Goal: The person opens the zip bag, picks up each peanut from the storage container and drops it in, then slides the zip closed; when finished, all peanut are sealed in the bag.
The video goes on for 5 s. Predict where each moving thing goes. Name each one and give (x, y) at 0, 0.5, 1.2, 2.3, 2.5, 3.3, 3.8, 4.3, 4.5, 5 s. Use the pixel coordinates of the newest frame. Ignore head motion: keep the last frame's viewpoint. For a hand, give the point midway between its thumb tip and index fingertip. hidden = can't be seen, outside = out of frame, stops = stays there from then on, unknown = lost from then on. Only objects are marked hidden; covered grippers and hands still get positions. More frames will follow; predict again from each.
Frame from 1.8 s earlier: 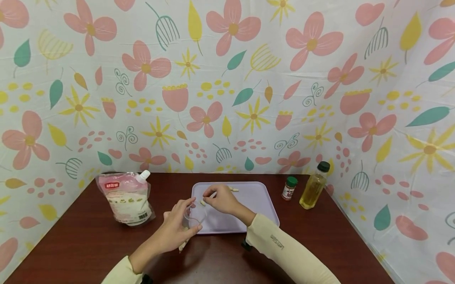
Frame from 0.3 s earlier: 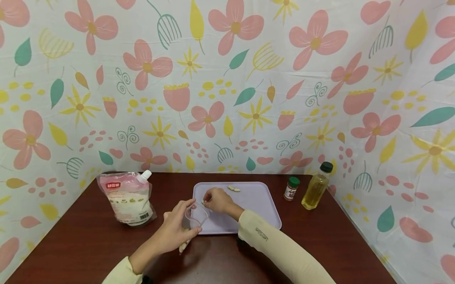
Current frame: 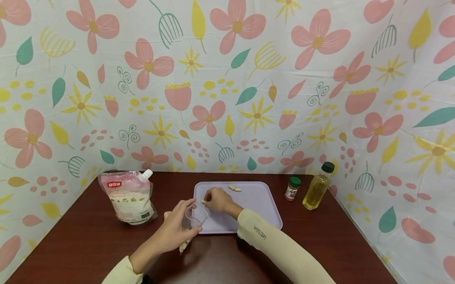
peanut in shell: (204, 202) (205, 203) (210, 201) (208, 211) (206, 211) hidden hidden hidden hidden hidden
right hand: (212, 204) (213, 204) (218, 202) (216, 210) (214, 211) (217, 205) (219, 199) stops

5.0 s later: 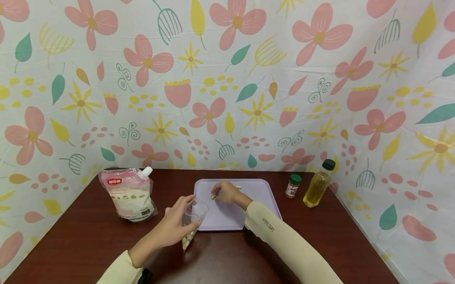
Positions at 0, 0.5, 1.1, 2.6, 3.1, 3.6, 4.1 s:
peanut in shell: (214, 197) (215, 199) (217, 200) (211, 202) (205, 204) hidden hidden
right hand: (222, 197) (223, 200) (225, 201) (217, 203) (213, 205) (214, 204) (226, 192)

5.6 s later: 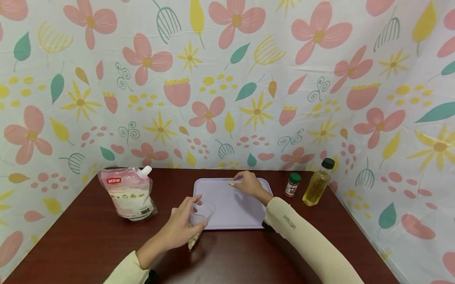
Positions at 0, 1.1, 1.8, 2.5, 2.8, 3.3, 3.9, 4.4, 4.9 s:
peanut in shell: (237, 186) (237, 188) (235, 188) (222, 190) (215, 196) (206, 202) hidden hidden hidden
right hand: (241, 183) (244, 190) (242, 190) (229, 193) (223, 199) (215, 205) (212, 207) (214, 202) (220, 192)

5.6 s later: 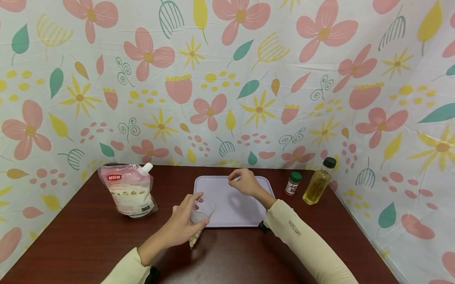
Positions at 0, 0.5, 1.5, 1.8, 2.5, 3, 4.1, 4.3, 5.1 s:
peanut in shell: (232, 181) (232, 181) (232, 180) (232, 180) (231, 182) (226, 183) (212, 201) (208, 202) hidden
right hand: (235, 181) (240, 180) (240, 182) (240, 182) (239, 184) (233, 185) (221, 204) (219, 205) (221, 212)

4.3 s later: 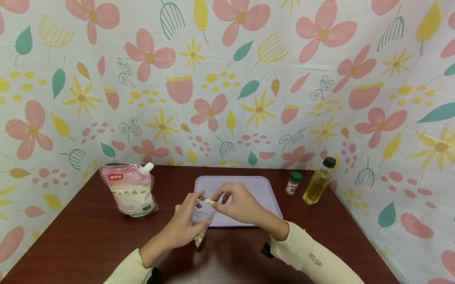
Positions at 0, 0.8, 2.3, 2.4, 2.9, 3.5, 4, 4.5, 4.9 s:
clear zip bag: (202, 222) (204, 223) (209, 222) (211, 222) (212, 220) (215, 221) (209, 218) (219, 219) (217, 219)
left hand: (216, 206) (217, 206) (214, 203) (213, 205) (213, 206) (213, 205) (209, 199) (218, 209) (219, 214)
right hand: (220, 204) (221, 211) (224, 216) (225, 215) (229, 214) (236, 211) (236, 209) (237, 206) (239, 207)

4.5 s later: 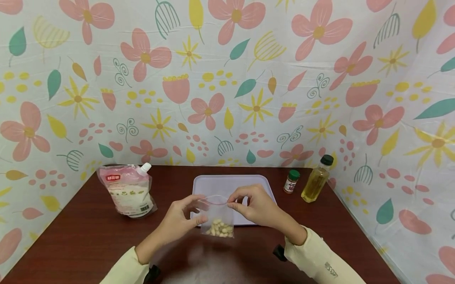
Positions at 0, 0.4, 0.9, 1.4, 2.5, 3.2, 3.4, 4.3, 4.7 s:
clear zip bag: (217, 218) (214, 218) (222, 221) (220, 221) (215, 223) (215, 226) stops
right hand: (234, 205) (237, 206) (237, 207) (238, 205) (228, 212) (224, 212) stops

